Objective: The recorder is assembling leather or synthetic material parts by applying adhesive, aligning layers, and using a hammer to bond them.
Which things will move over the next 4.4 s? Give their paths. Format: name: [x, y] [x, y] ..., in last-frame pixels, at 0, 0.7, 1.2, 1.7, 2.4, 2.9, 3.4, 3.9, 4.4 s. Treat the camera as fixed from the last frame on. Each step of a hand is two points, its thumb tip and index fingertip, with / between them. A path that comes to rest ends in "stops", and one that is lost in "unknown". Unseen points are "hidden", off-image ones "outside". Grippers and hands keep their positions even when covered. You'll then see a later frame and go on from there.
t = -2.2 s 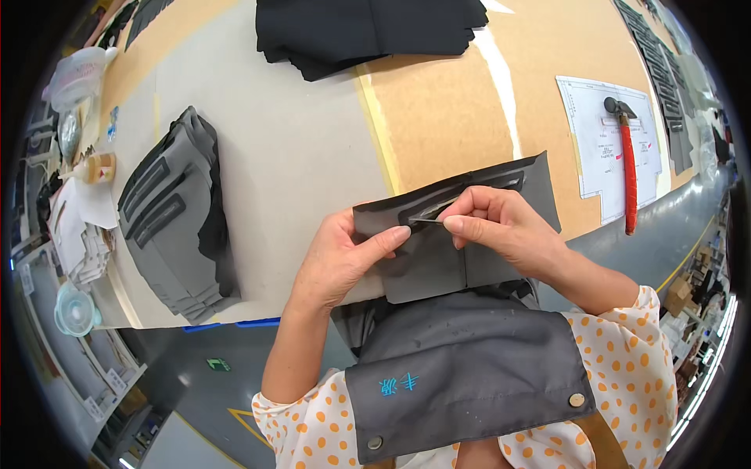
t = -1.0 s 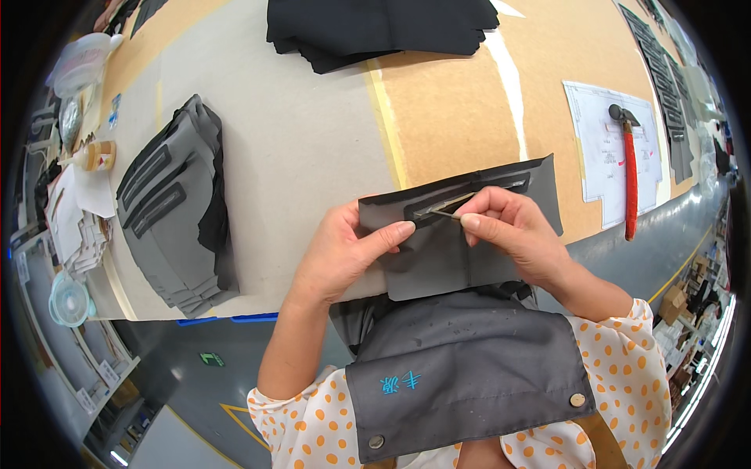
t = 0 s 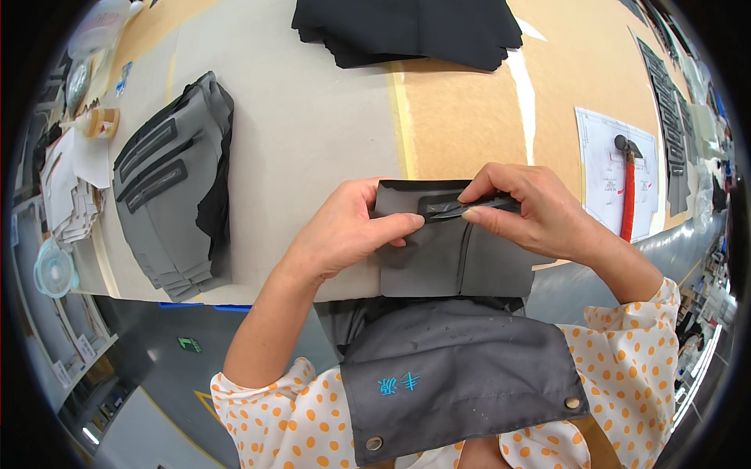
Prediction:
gray fabric panel with zipper slot: [460, 237] [462, 233] [462, 233] [462, 233] [463, 233] [444, 233] [439, 225] [494, 376] [441, 270]
metal thread snips: [472, 208] [472, 196] [471, 195] [472, 194] [480, 176] [525, 92] stops
right hand: [473, 217]/[474, 200] [471, 204]/[475, 195] [468, 199]/[475, 193] [465, 197]/[472, 196] [484, 173]/[486, 176] [513, 179]/[513, 139] [507, 190]/[493, 175] [597, 356]/[571, 347] [525, 189]/[500, 198]

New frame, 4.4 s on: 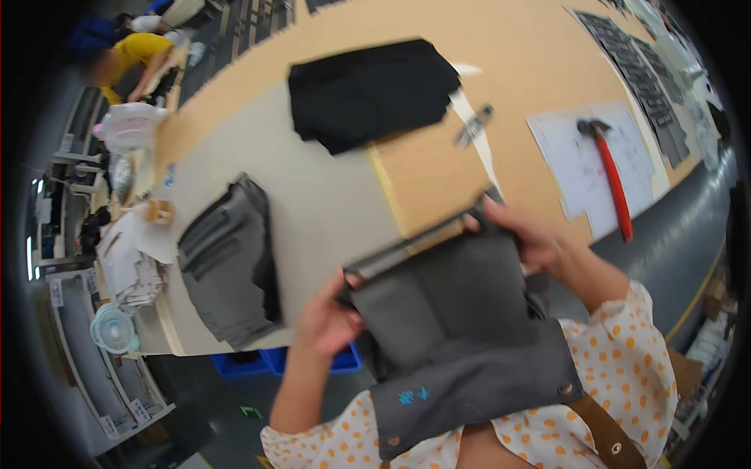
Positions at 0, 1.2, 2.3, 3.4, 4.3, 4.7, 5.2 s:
gray fabric panel with zipper slot: [434, 287] [425, 250] stops
left hand: [332, 271]/[351, 277] [438, 259]/[436, 235] [439, 260]/[437, 237] [363, 255]/[356, 256] [358, 256]/[355, 261] [359, 255]/[355, 261] [360, 250]/[339, 248]
right hand: [481, 205]/[470, 219] [467, 203]/[473, 203] [469, 198]/[479, 190] [407, 256]/[410, 249] stops

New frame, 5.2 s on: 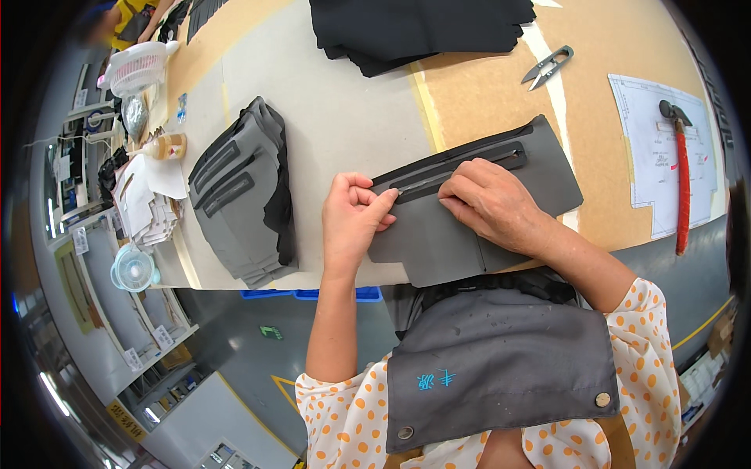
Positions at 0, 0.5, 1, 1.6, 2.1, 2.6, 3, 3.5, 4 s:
gray fabric panel with zipper slot: [467, 208] [469, 203] [473, 200] [474, 216] [476, 223] [472, 221] stops
left hand: [394, 189]/[370, 183] [392, 183]/[374, 179] [399, 171]/[382, 157] [419, 158]/[405, 148] [410, 167]/[400, 156] [416, 210]/[416, 191] [417, 215]/[419, 192] stops
right hand: [449, 202]/[454, 196] [447, 200]/[451, 193] [427, 186]/[429, 176] [451, 188]/[453, 175] [489, 214]/[506, 195] [457, 194]/[458, 182] [445, 195]/[439, 184] [461, 198]/[432, 187] [463, 205]/[433, 188]

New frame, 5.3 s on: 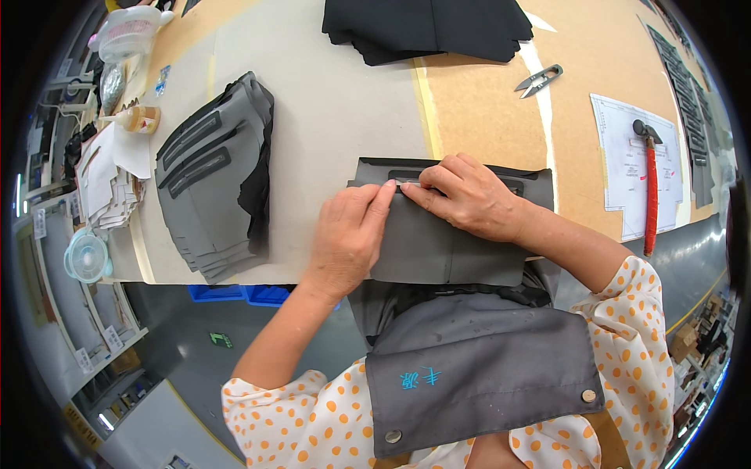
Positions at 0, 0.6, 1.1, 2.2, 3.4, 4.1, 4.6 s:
left hand: [377, 216]/[394, 184] [386, 221]/[410, 186] [388, 225]/[415, 192] [406, 232]/[426, 194] [418, 237]/[443, 199] [420, 242]/[453, 210] [422, 243]/[446, 214]

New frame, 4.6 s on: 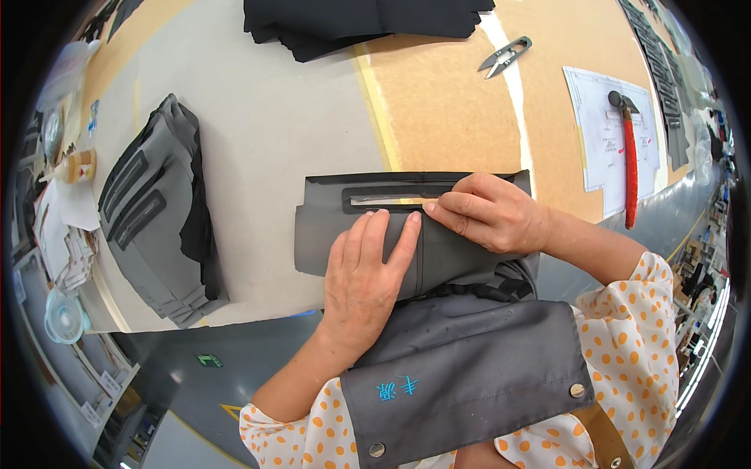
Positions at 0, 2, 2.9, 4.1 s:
left hand: [389, 253]/[412, 219] [382, 253]/[416, 213] [392, 251]/[429, 211] [430, 249]/[449, 209]
right hand: [463, 224]/[435, 203] [461, 222]/[440, 206] [470, 221]/[452, 203] [488, 217]/[467, 203]

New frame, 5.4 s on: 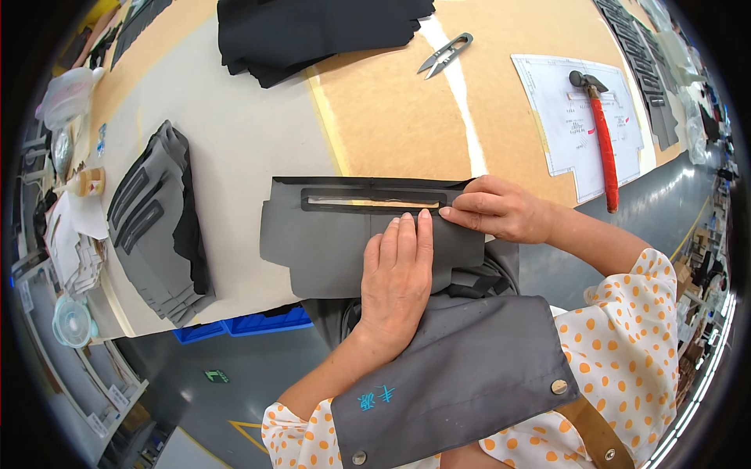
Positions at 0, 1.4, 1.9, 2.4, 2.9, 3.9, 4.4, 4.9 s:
gray fabric panel with zipper slot: [373, 237] [371, 234] [372, 233] [372, 235] [330, 215] [328, 165] stops
left hand: [416, 253]/[422, 214] [346, 248]/[364, 208] [338, 246]/[356, 206] [335, 244]/[355, 205] [300, 194]/[328, 163] [282, 229]/[291, 206] [304, 254]/[306, 230] [310, 255]/[308, 233]
right hand: [473, 219]/[450, 212] [425, 223]/[400, 212] [457, 217]/[442, 201] [457, 223]/[443, 210] [413, 293]/[403, 278] [356, 213]/[354, 205] [333, 213]/[336, 209] [305, 213]/[306, 208]

